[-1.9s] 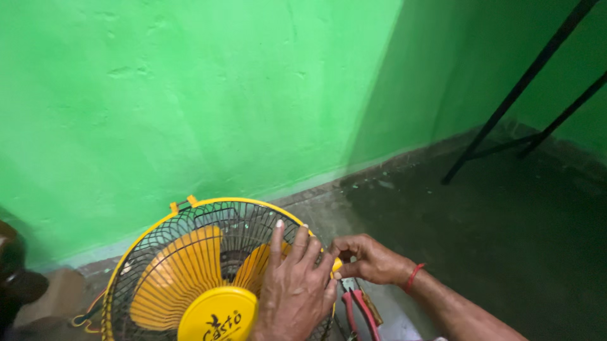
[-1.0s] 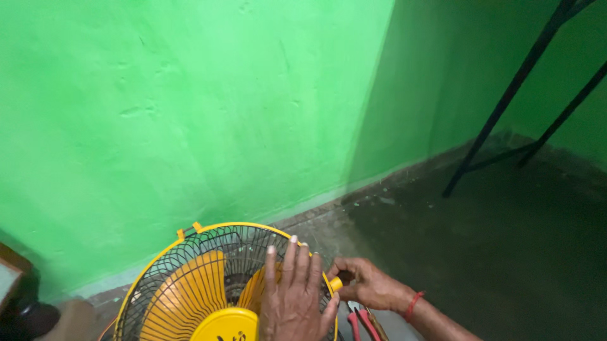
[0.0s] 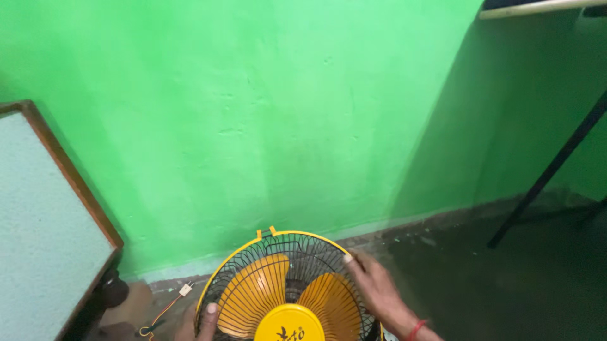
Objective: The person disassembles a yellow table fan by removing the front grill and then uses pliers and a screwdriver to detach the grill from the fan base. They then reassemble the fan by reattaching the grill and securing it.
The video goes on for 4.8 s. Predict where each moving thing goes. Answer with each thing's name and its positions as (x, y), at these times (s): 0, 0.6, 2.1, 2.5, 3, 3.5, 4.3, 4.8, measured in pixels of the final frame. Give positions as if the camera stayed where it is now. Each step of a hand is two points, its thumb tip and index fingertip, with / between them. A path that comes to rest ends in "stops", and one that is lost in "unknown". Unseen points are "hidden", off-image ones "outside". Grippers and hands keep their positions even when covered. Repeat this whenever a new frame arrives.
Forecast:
yellow table fan with wire grill: (289, 308) (290, 308) (301, 323) (305, 323) (312, 318) (314, 314) (302, 297) (300, 302)
left hand: (215, 304)/(200, 294) (221, 280)/(218, 277) (219, 331)/(203, 327) outside/(208, 337) outside outside (231, 334)/(191, 321) (248, 331)/(228, 284)
right hand: (348, 259)/(351, 251) (344, 247)/(338, 247) (355, 301)/(382, 267) (361, 291)/(367, 280) (367, 285)/(383, 276) (367, 284)/(378, 276) (361, 289)/(367, 271) (355, 296)/(369, 256)

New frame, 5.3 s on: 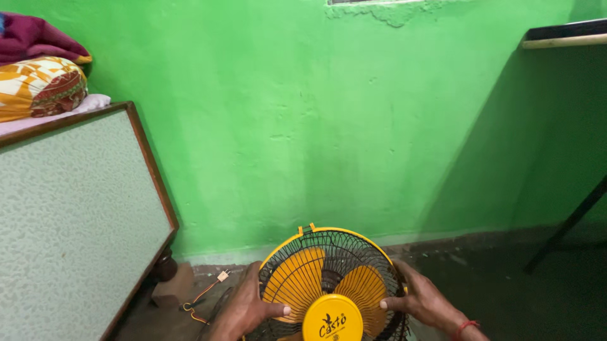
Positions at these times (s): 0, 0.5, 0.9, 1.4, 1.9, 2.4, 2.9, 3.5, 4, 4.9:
yellow table fan with wire grill: (331, 301) (330, 304) (330, 302) (330, 305) (329, 301) (329, 287) (331, 287) (327, 289) (325, 289) (333, 305)
left hand: (285, 310)/(265, 264) (282, 312)/(258, 259) (282, 309)/(258, 258) (283, 324)/(258, 257) (281, 335)/(252, 276) (284, 250)/(272, 245) (297, 233)/(297, 233) (295, 235)/(296, 233) (293, 233)/(294, 231) (232, 327)/(232, 315)
right hand: (382, 304)/(392, 258) (380, 305)/(391, 256) (379, 305)/(387, 259) (374, 292)/(382, 248) (370, 285)/(378, 250) (373, 260)/(382, 245) (338, 228)/(335, 224) (341, 229)/(335, 228) (332, 233)/(332, 222) (394, 256)/(396, 248)

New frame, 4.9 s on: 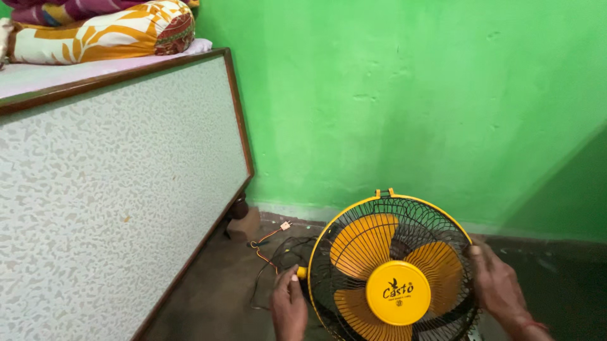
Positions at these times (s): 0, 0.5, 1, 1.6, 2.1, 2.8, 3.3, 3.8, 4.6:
yellow table fan with wire grill: (396, 282) (397, 282) (392, 282) (397, 266) (397, 261) (395, 263) stops
left hand: (294, 276)/(294, 266) (299, 271)/(298, 265) (297, 262)/(297, 260) (372, 200)/(373, 199) (377, 203)/(378, 198) (385, 200)/(383, 200) stops
right hand: (477, 249)/(478, 241) (482, 289)/(482, 275) (491, 302)/(488, 292) (435, 209)/(428, 207) (418, 201)/(414, 193) (400, 198)/(401, 198) stops

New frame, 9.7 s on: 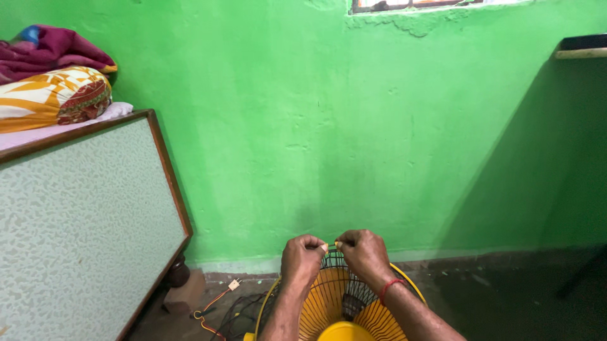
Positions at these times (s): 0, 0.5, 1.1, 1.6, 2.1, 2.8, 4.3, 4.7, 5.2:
left hand: (326, 246)/(324, 247) (326, 246)/(325, 249) (326, 248)/(325, 248) (305, 277)/(289, 271) (310, 278)/(284, 273) (317, 242)/(316, 248) (325, 247)/(324, 248) stops
right hand: (338, 242)/(339, 240) (340, 241)/(339, 242) (347, 248)/(345, 245) (376, 259)/(385, 255) (378, 262)/(385, 263) (348, 240)/(346, 238) (336, 240)/(338, 241) stops

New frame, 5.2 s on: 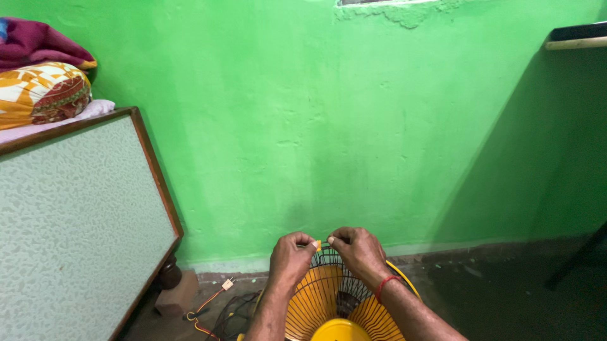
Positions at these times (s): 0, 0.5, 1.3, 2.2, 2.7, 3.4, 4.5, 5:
yellow table fan with wire grill: (338, 314) (337, 315) (339, 314) (339, 315) (338, 315) (328, 338) (297, 340) (297, 340)
left hand: (317, 243)/(316, 246) (319, 244)/(315, 245) (320, 243)/(318, 244) (316, 242)/(316, 247) (318, 243)/(316, 244) (325, 240)/(319, 231) outside outside
right hand: (331, 239)/(333, 239) (331, 239)/(333, 239) (332, 238)/(328, 234) (323, 241)/(326, 241) (321, 240)/(325, 239) (342, 245)/(346, 236) outside outside

